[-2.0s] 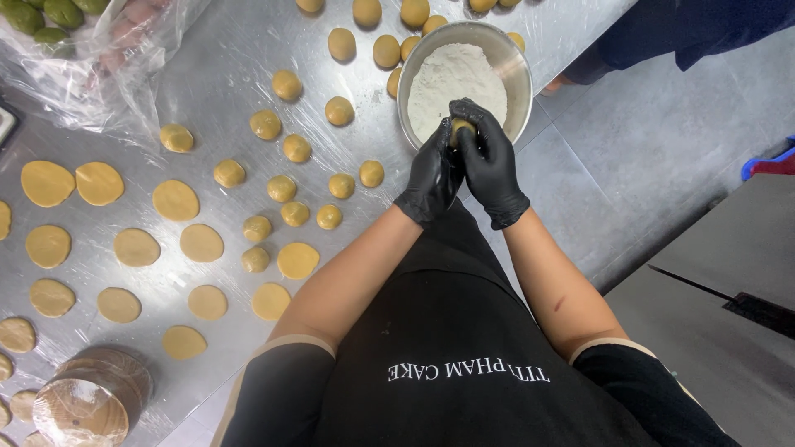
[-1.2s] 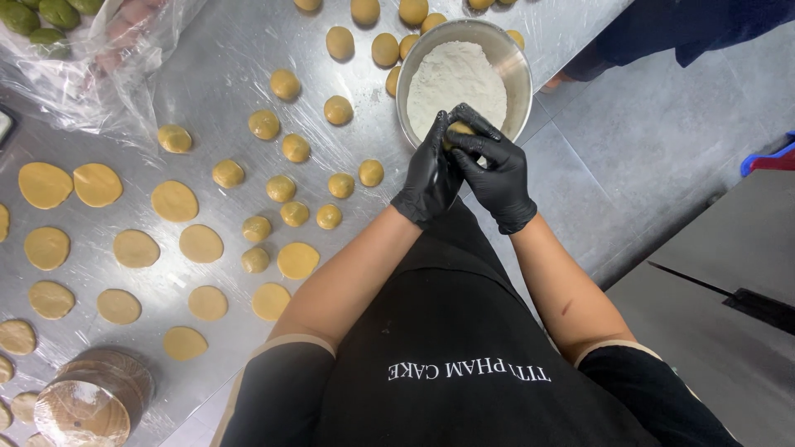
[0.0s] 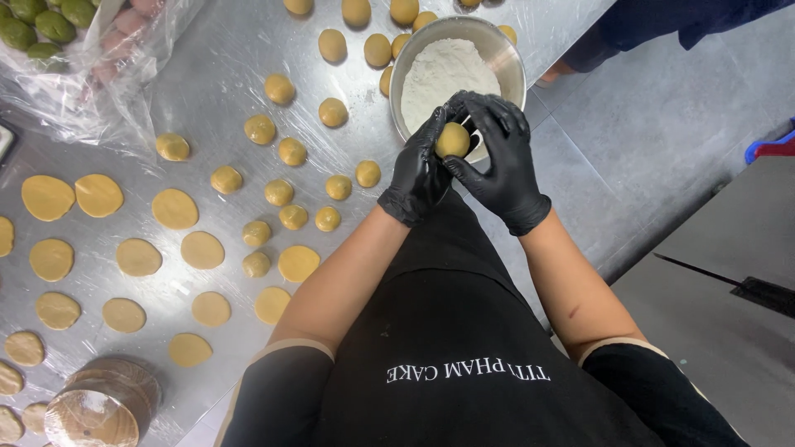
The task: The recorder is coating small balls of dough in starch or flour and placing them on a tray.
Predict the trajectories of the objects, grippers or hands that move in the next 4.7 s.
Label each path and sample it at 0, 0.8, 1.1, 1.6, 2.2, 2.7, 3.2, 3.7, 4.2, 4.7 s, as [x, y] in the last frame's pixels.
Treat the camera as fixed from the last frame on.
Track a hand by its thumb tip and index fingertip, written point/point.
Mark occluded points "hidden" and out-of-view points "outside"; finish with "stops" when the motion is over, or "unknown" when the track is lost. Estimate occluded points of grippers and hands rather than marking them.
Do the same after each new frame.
yellow dough ball: [452, 140] [504, 103] [503, 119] [506, 123] [475, 129] [454, 137] [469, 126] [460, 134] [455, 143] [466, 142]
left hand: [435, 112]/[462, 96] [434, 116]/[461, 98] [468, 119]/[458, 143] [470, 124]/[467, 141] [449, 123]/[464, 111] [433, 118]/[462, 105] [435, 124]/[447, 87] [442, 125]/[451, 87] [440, 116]/[462, 83] [452, 117]/[469, 81]
right hand: [443, 162]/[458, 112] [496, 100]/[503, 66] [514, 101]/[505, 79] [524, 104]/[506, 87] [503, 108]/[484, 90] [454, 135]/[452, 104] [455, 133]/[472, 91] [445, 150]/[462, 96] [439, 162]/[446, 120] [488, 132]/[492, 121]

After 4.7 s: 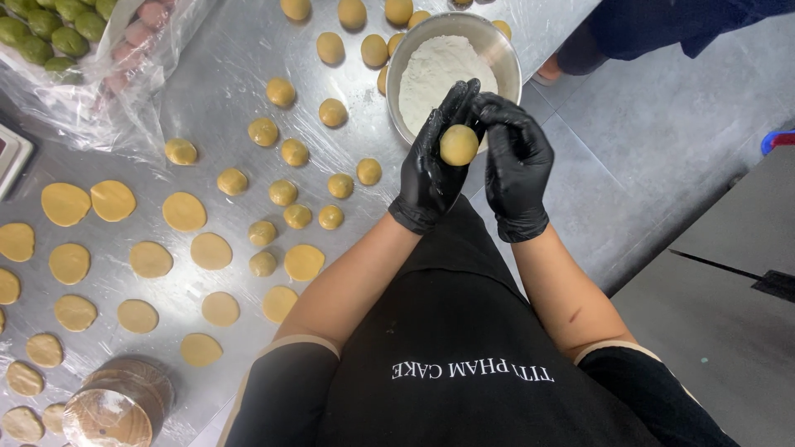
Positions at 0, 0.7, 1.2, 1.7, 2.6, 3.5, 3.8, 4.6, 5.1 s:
yellow dough ball: [458, 145] [446, 157] [444, 155] [465, 143] [461, 137] [456, 128] [451, 145] [434, 136] [439, 137]
left hand: [443, 121]/[459, 85] [431, 121]/[466, 115] [435, 120]/[467, 93] [441, 124]/[464, 101] [436, 128]/[459, 114] [427, 123]/[447, 96] [434, 122]/[460, 112] [421, 114]/[455, 97] [437, 133]/[463, 102]
right hand: [479, 135]/[482, 124] [439, 184]/[452, 129] [430, 185]/[459, 119] [449, 169]/[466, 112] [455, 159]/[459, 105] [447, 154]/[458, 89] [449, 169]/[440, 105] [440, 155]/[446, 100] [432, 158]/[419, 119]

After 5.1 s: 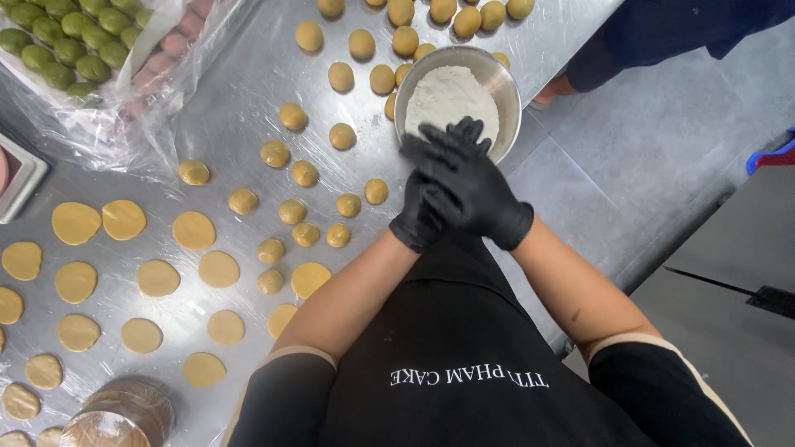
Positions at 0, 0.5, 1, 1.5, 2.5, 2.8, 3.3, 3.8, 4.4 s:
yellow dough ball: [444, 156] [448, 157] [453, 157] hidden hidden [438, 176] [409, 189] stops
left hand: [442, 153]/[466, 125] [479, 183]/[478, 151] [457, 172]/[454, 140] [423, 147]/[447, 125] [406, 180]/[429, 145] [429, 178]/[421, 146] [387, 174]/[401, 137] [409, 177]/[415, 144] [427, 177]/[397, 148]
right hand: [438, 175]/[427, 139] [431, 187]/[416, 157] [453, 155]/[436, 120] [407, 189]/[388, 149] [421, 216]/[391, 192] [426, 152]/[397, 139] [411, 201]/[377, 175] [414, 212]/[375, 196] [389, 175]/[352, 153]

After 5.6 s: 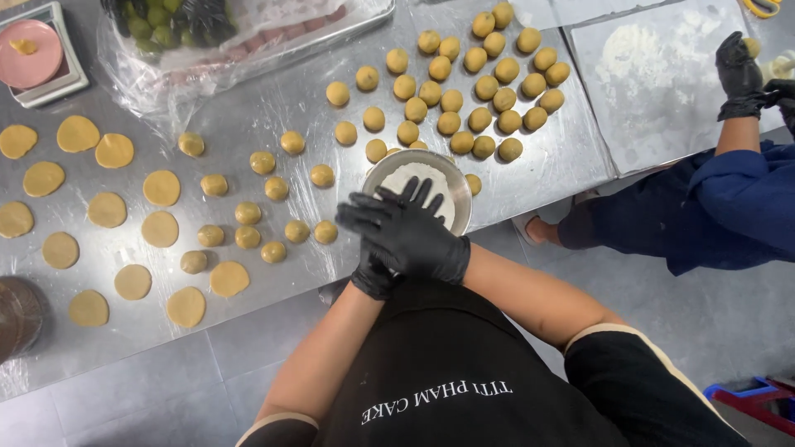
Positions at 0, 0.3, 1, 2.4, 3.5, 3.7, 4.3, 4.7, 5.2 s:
yellow dough ball: [398, 221] [398, 223] hidden hidden [401, 227] [414, 222] hidden hidden hidden
left hand: [379, 196]/[409, 171] [381, 195]/[405, 171] [367, 222]/[391, 186] [403, 224]/[407, 191] [415, 218]/[396, 177] [403, 209]/[399, 173] [423, 198]/[450, 181] [435, 213]/[463, 206] [430, 212]/[466, 204]
right hand: [377, 250]/[346, 217] [412, 186]/[389, 159] [366, 265]/[332, 241] [382, 236]/[364, 200] [407, 206]/[389, 170] [422, 198]/[407, 165] [414, 219]/[414, 178] [413, 230]/[420, 186] [422, 225]/[428, 184]

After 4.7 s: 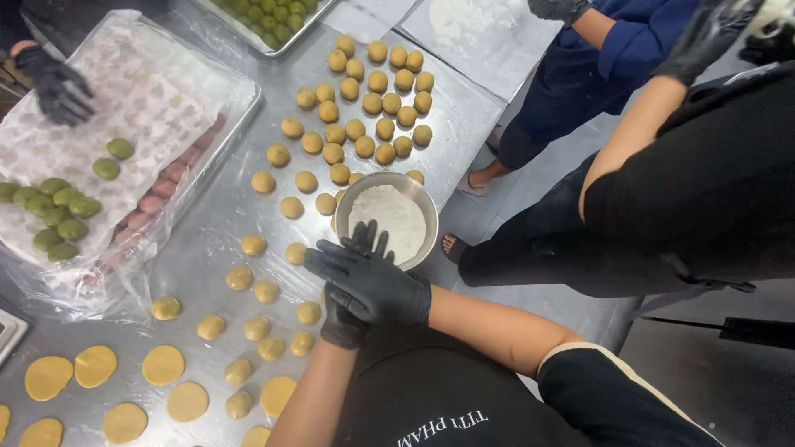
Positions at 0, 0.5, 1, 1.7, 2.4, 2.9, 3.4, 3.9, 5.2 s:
yellow dough ball: hidden hidden [358, 277] [358, 286] [359, 296] [351, 293] [354, 286] [341, 309] [427, 134]
left hand: [350, 256]/[371, 231] [345, 258]/[371, 228] [342, 258]/[354, 228] [339, 262]/[347, 233] [325, 260]/[354, 227] [318, 268]/[337, 233] [335, 272]/[337, 241] [331, 294]/[336, 264] [325, 277]/[330, 262]
right hand: [338, 286]/[315, 248] [347, 273]/[325, 238] [372, 233]/[352, 212] [343, 281]/[318, 249] [376, 287]/[350, 247] [362, 315]/[326, 284] [353, 270]/[324, 247] [328, 309]/[298, 279] [418, 147]/[424, 125]

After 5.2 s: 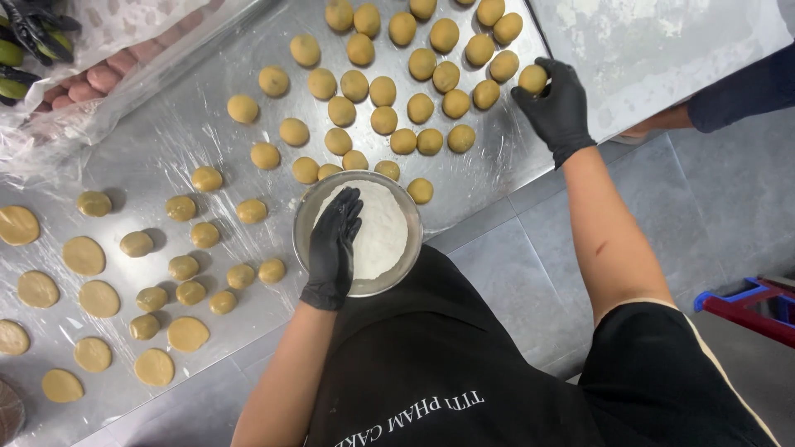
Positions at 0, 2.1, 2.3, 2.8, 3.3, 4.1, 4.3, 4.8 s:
left hand: [338, 211]/[350, 192] [331, 231]/[335, 216] [346, 230]/[343, 213] [345, 227]/[357, 222] [350, 230]/[361, 223] [348, 232]/[359, 225] stops
right hand: [513, 92]/[536, 63] [499, 22]/[507, 26] [500, 108]/[517, 120] [468, 167]/[485, 132] [446, 185]/[466, 143] [455, 163]/[474, 131] [455, 158]/[467, 126] [462, 174]/[459, 142]

